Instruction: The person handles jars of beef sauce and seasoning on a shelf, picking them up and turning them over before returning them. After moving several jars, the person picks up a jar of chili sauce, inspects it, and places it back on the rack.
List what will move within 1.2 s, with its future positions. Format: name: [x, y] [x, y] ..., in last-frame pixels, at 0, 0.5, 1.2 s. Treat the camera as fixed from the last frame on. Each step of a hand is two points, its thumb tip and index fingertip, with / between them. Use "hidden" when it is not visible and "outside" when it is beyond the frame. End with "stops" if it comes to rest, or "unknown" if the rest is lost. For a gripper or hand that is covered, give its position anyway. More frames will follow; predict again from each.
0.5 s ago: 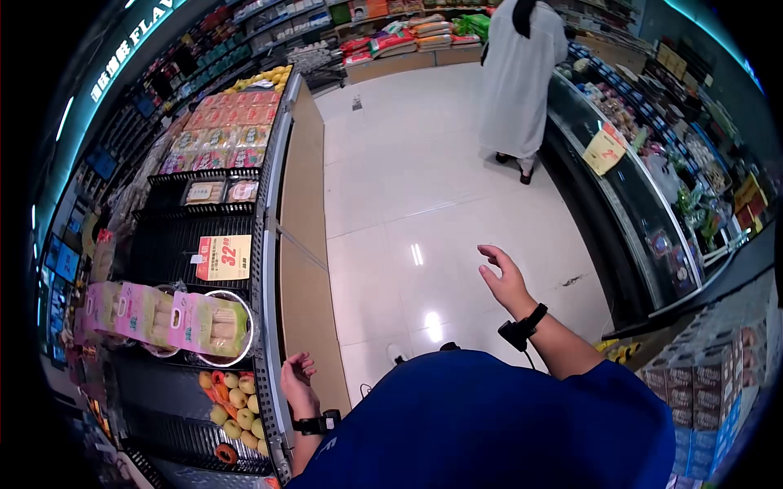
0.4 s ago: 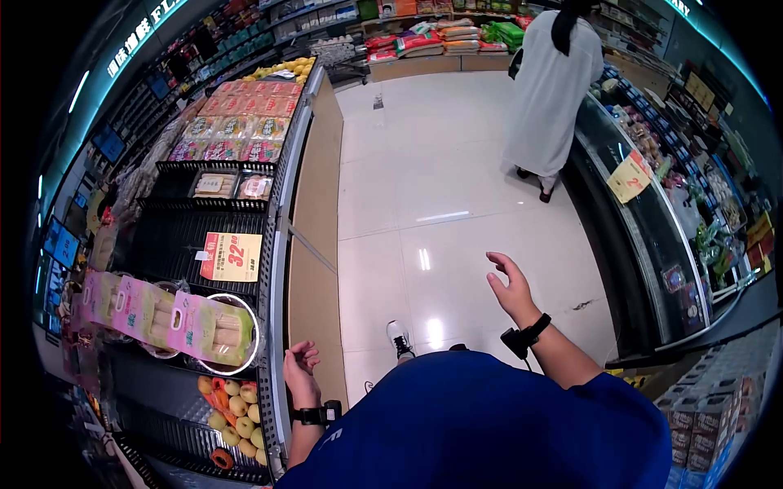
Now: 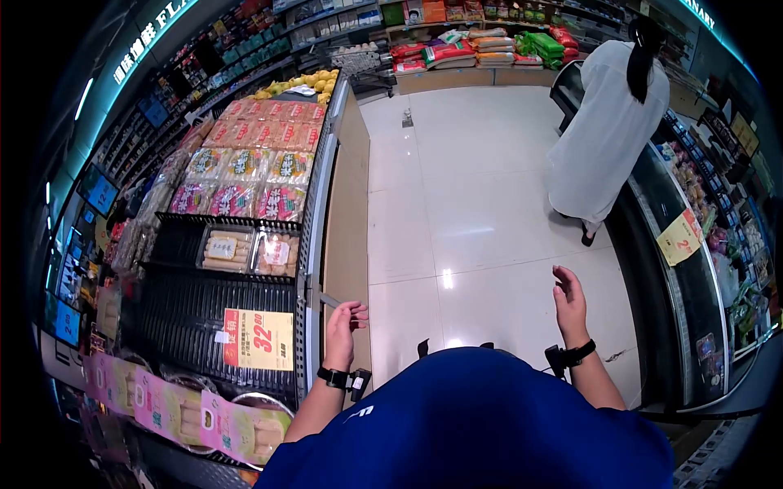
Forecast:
left hand: [345, 304]/[358, 300] [366, 164]/[373, 165] [359, 83]/[364, 84]
right hand: [554, 285]/[559, 265] [509, 140]/[509, 130] [450, 74]/[452, 67]

